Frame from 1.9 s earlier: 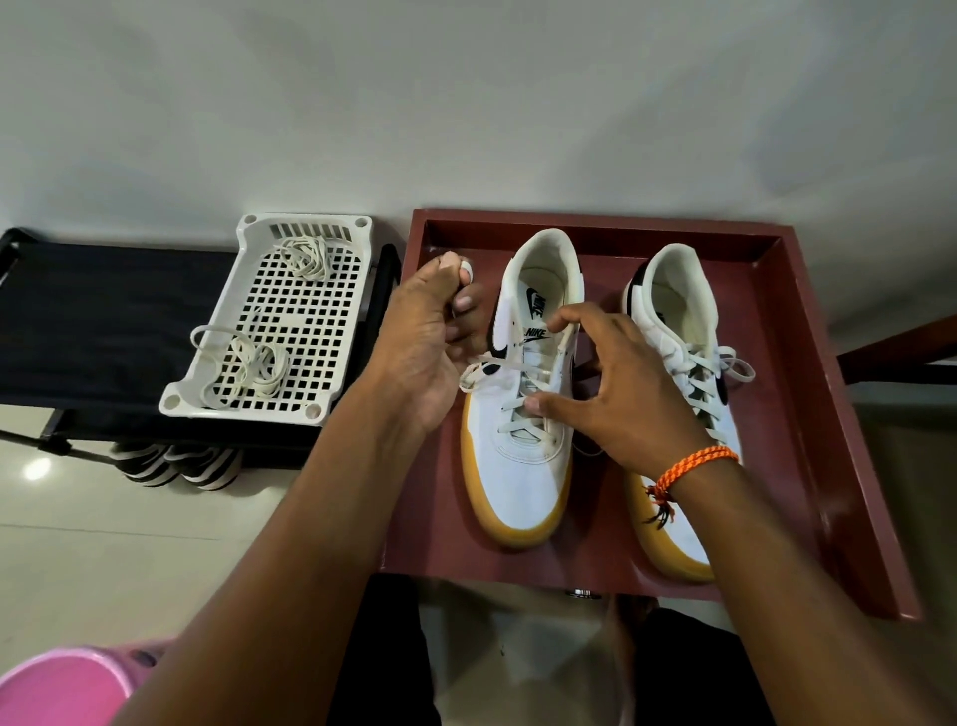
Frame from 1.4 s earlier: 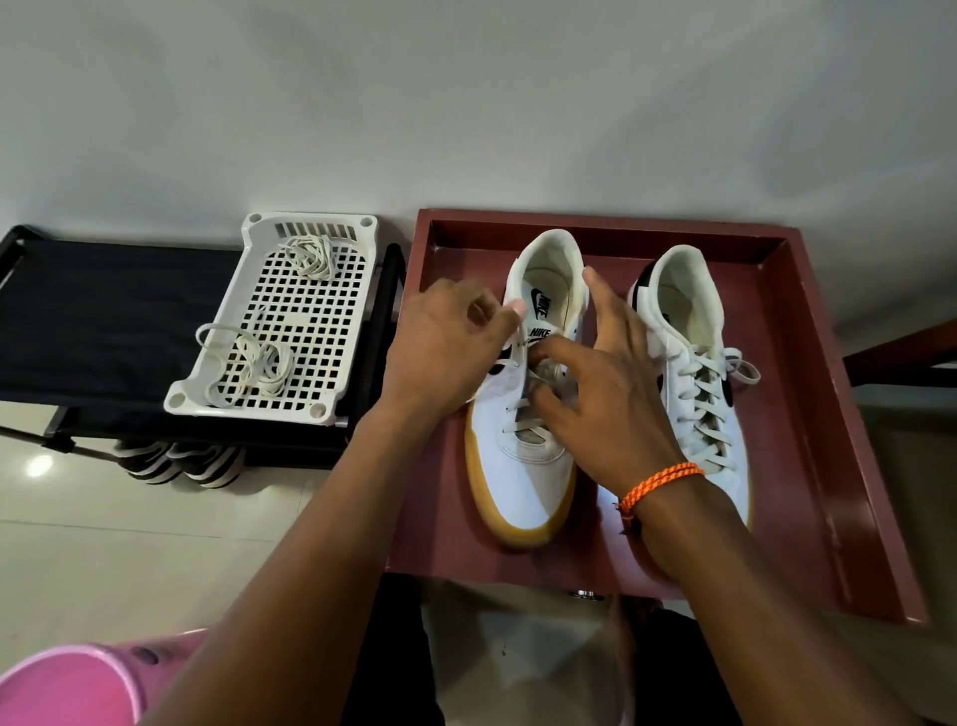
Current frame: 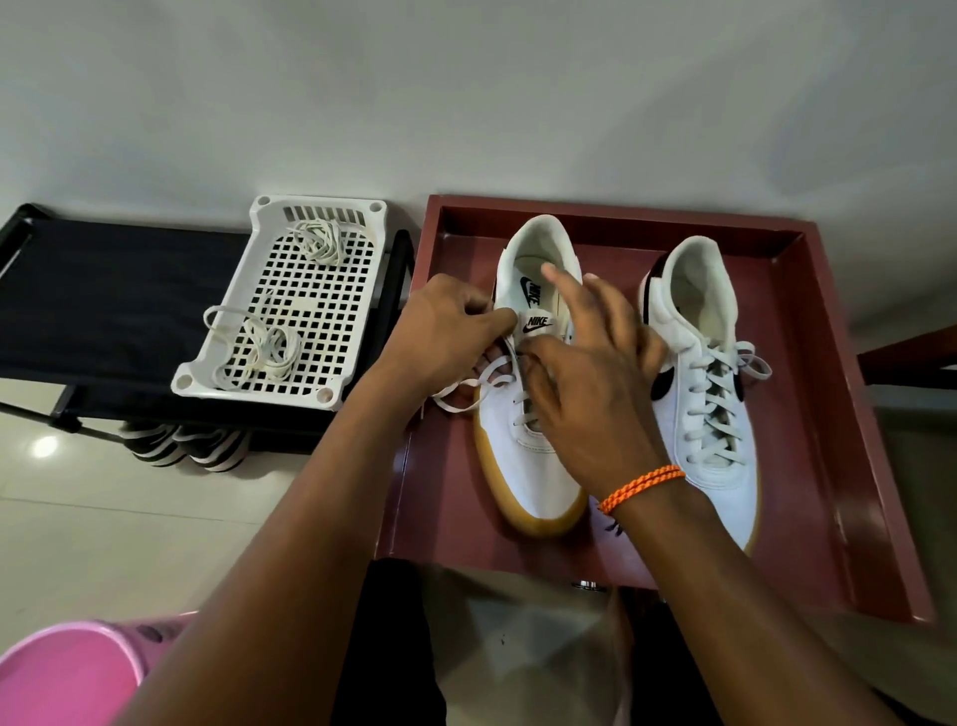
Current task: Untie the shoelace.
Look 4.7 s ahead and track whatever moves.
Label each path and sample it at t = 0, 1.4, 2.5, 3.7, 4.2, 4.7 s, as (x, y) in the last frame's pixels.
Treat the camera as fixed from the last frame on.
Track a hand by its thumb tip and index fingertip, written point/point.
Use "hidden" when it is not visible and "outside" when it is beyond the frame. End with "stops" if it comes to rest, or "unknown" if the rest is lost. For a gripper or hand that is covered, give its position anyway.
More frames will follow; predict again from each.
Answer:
white shoelace: (508, 380) (533, 373) (523, 377) (555, 389) (530, 374) (537, 399)
left hand: (506, 317)/(492, 346) (510, 320)/(485, 354) (510, 323)/(484, 351) (549, 380)/(554, 393) (522, 312)/(502, 360) (541, 366)/(549, 373)
right hand: (530, 356)/(520, 367) (591, 322)/(564, 352) (546, 356)/(533, 363) (548, 411)/(560, 306) (539, 400)/(567, 311) (545, 381)/(557, 303)

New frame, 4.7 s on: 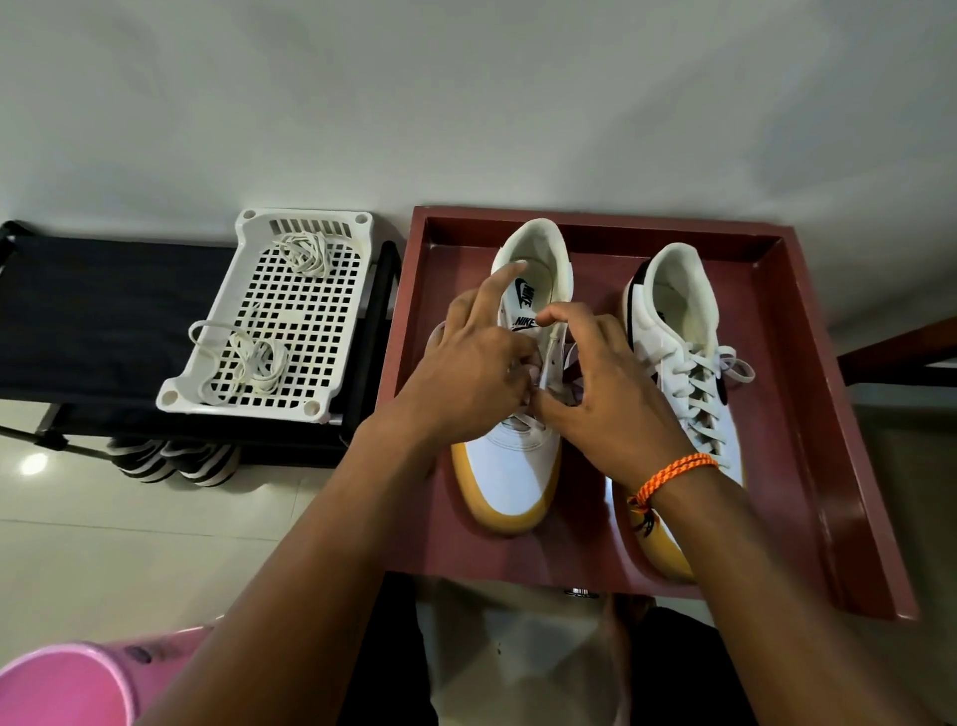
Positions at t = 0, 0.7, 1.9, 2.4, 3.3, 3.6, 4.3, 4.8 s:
white shoelace: (523, 407) (524, 397) (523, 388) (521, 388) (526, 400) (518, 380) (522, 382) (506, 375)
left hand: (526, 374)/(535, 381) (531, 365)/(535, 373) (527, 344)/(533, 357) (527, 356)/(541, 365) (537, 375)/(545, 376) (520, 327)/(527, 347) (506, 330)/(523, 364) (448, 296)/(447, 241)

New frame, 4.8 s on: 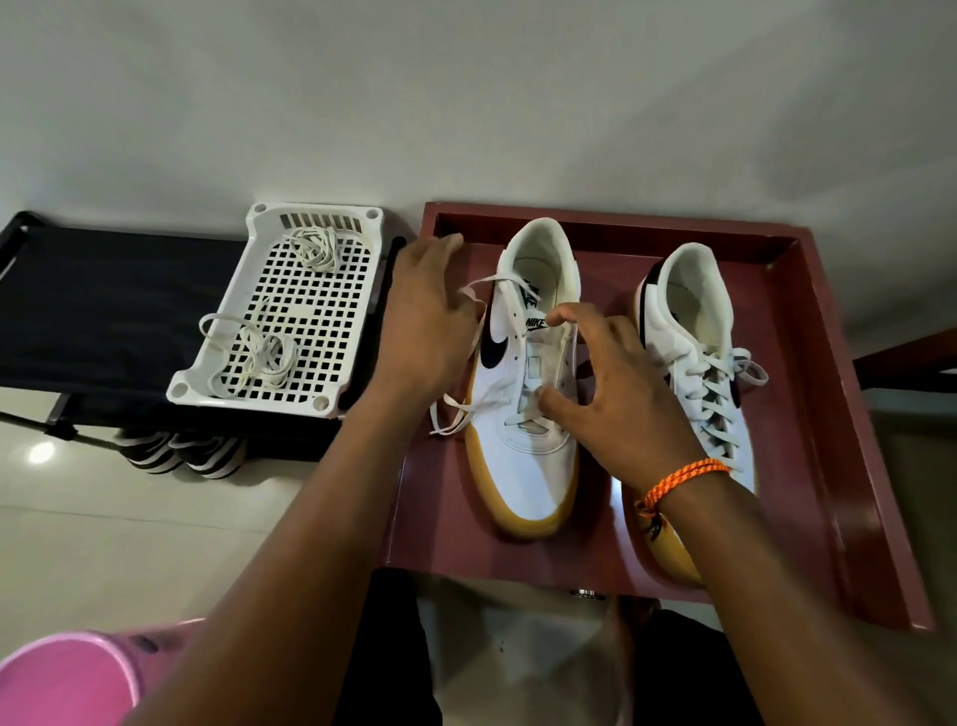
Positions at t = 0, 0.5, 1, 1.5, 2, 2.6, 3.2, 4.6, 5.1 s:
white shoelace: (516, 374) (511, 395) (515, 386) (522, 379) (523, 376) (522, 377) (512, 392) (523, 377) (521, 387)
left hand: (459, 293)/(458, 239) (517, 325)/(497, 341) (506, 328)/(505, 334) (505, 326)/(511, 323) stops
right hand: (540, 389)/(550, 314) (519, 391)/(519, 399) (555, 358)/(542, 356) (583, 338)/(571, 366) (566, 339)/(560, 365) (567, 339)/(555, 365) (537, 370)/(529, 389) (571, 337)/(554, 356) (548, 351)/(540, 379)

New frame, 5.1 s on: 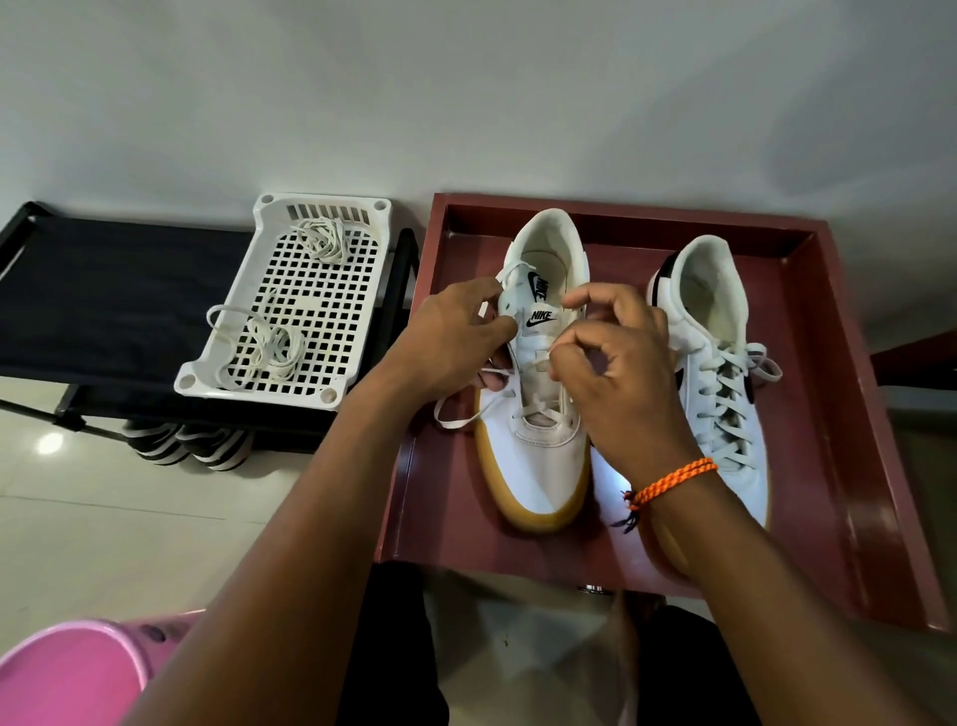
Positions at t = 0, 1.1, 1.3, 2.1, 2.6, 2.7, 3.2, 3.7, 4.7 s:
white shoelace: (532, 380) (569, 401) (568, 409) (538, 390) (548, 398) (548, 397) (543, 389) (545, 396) (550, 396)
left hand: (514, 319)/(521, 319) (530, 315)/(498, 314) (550, 365)/(536, 398) (536, 347)/(527, 388) (559, 386)/(556, 387) (554, 384)/(554, 390) (555, 368)/(554, 371) (551, 379)/(560, 382) (548, 380)/(561, 382)
right hand: (561, 344)/(552, 372) (630, 327)/(617, 303) (606, 340)/(586, 276) (542, 430)/(558, 321) (547, 411)/(559, 309) (548, 409)/(559, 308) (545, 410)/(559, 308) (545, 405)/(561, 309) (545, 407)/(565, 319)

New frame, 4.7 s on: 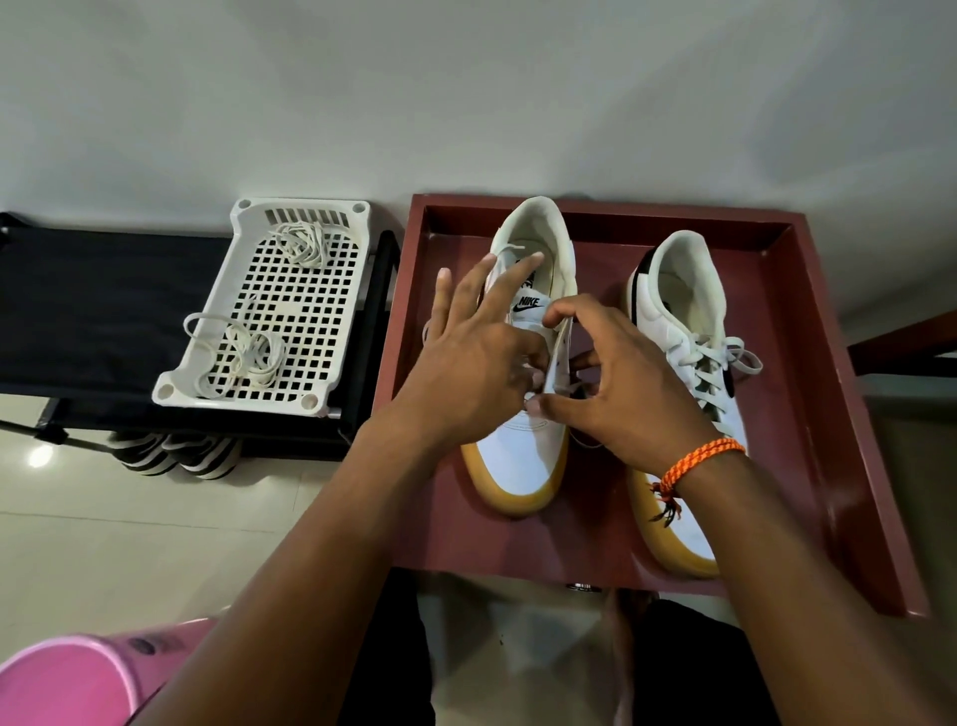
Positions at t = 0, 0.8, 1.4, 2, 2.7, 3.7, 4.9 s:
white shoelace: (531, 395) (522, 386) (534, 386) (519, 376) (536, 386) (519, 377) (482, 388)
left hand: (528, 379)/(541, 381) (529, 356)/(541, 364) (540, 369)/(544, 381) (520, 321)/(531, 329) (542, 362)/(546, 371) (524, 342)/(521, 361) (486, 320)/(486, 329)
right hand: (524, 407)/(542, 318) (529, 406)/(546, 330) (525, 409)/(545, 330) (526, 406)/(547, 331) (528, 408)/(545, 332) (527, 405)/(550, 336) (506, 380)/(500, 395)

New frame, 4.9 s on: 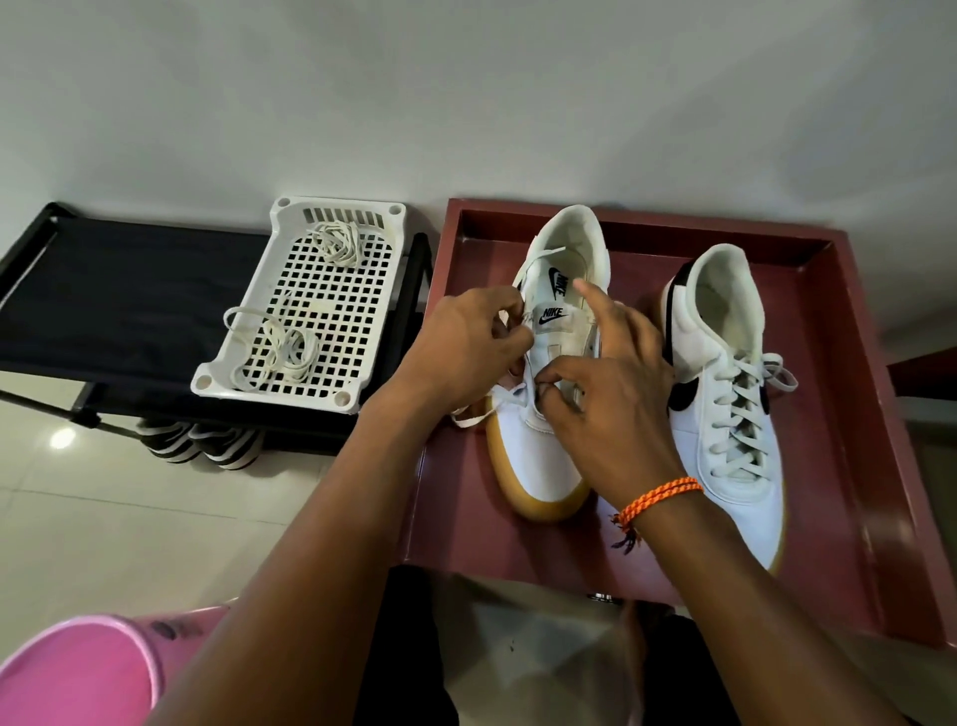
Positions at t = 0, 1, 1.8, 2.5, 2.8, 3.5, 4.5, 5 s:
right hand: (540, 387)/(533, 401) (602, 351)/(585, 342) (558, 386)/(547, 397) (571, 356)/(570, 371) (555, 379)/(539, 389) (556, 381)/(546, 397) (551, 384)/(546, 399) (549, 388)/(542, 401)

